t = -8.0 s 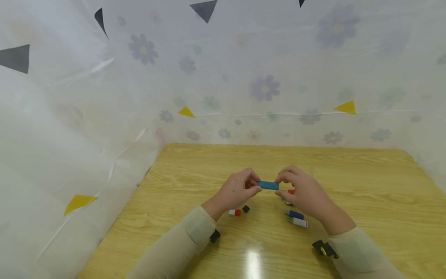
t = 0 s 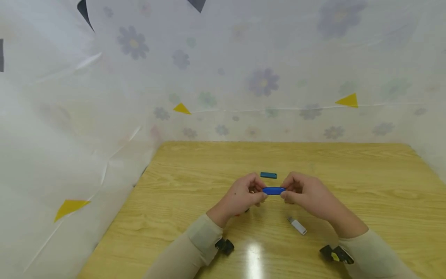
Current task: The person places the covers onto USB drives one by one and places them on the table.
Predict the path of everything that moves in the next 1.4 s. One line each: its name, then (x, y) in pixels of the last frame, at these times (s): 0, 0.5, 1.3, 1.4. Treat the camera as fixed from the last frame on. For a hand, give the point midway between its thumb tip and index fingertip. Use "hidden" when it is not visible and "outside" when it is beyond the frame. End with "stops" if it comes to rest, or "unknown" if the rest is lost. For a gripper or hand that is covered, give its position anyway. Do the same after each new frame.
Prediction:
left hand: (269, 192) (269, 191) (267, 187) (265, 184)

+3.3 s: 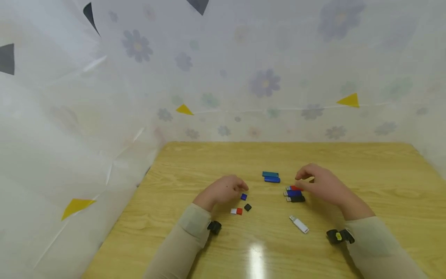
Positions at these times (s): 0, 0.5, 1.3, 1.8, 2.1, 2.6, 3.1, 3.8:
dark blue USB drive: (293, 193) (293, 193) (293, 193) (293, 193) (293, 193) (293, 192) (277, 187) (270, 187)
dark blue USB cap: (244, 197) (240, 203) (239, 204) (237, 201) (240, 191) (243, 185) (250, 185) (256, 187)
left hand: (246, 192) (239, 199) (242, 206) (240, 204) (244, 195) (248, 186) (253, 185) (259, 189)
right hand: (297, 182) (295, 184) (302, 188) (301, 192) (300, 192) (302, 195) (285, 189) (279, 189)

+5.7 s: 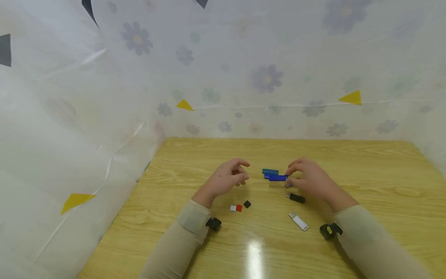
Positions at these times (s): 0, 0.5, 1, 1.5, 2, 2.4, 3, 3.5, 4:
left hand: (253, 170) (251, 171) (251, 174) (246, 193) (235, 205) stops
right hand: (288, 179) (286, 183) (284, 183) (285, 180) (293, 179) (300, 180) (309, 199) (312, 219) (311, 225)

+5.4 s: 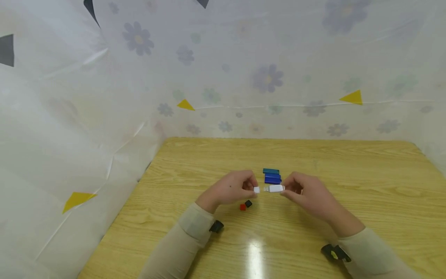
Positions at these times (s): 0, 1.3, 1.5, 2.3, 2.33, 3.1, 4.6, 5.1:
white USB cap: (256, 190) (263, 190) (263, 188) (264, 190) (264, 189) (274, 185) (268, 185) (268, 185)
left hand: (259, 192) (265, 193) (264, 191) (266, 192) (267, 191) (251, 176) (247, 193) (250, 200)
right hand: (284, 191) (280, 194) (280, 193) (284, 195) (284, 194) (290, 187) (290, 184) (296, 183)

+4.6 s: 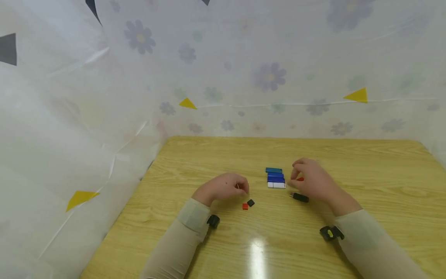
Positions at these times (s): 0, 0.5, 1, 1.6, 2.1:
black USB cap: (251, 203) (251, 203) (251, 202) (255, 191) (255, 185)
left hand: (249, 193) (252, 199) (252, 203) (256, 191) (257, 186)
right hand: (293, 184) (299, 183) (302, 181) (305, 186) (309, 201)

